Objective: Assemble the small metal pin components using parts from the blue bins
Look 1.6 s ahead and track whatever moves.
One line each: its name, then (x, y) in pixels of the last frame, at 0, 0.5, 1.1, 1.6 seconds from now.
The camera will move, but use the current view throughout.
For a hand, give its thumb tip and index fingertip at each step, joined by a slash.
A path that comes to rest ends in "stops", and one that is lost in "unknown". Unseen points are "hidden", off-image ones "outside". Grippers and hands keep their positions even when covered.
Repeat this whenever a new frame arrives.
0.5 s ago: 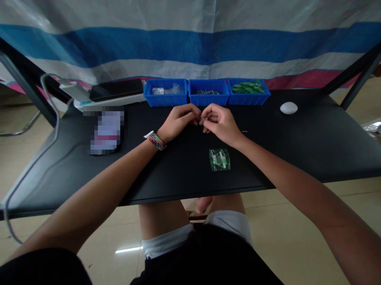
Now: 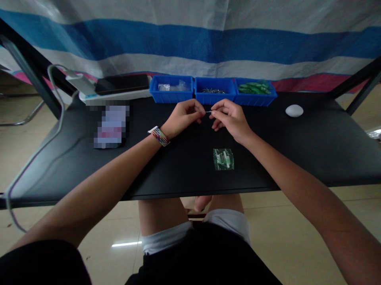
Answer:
left hand: (207, 115)/(203, 114) (204, 107)/(203, 110) (207, 115)/(203, 113) (206, 105)/(203, 115)

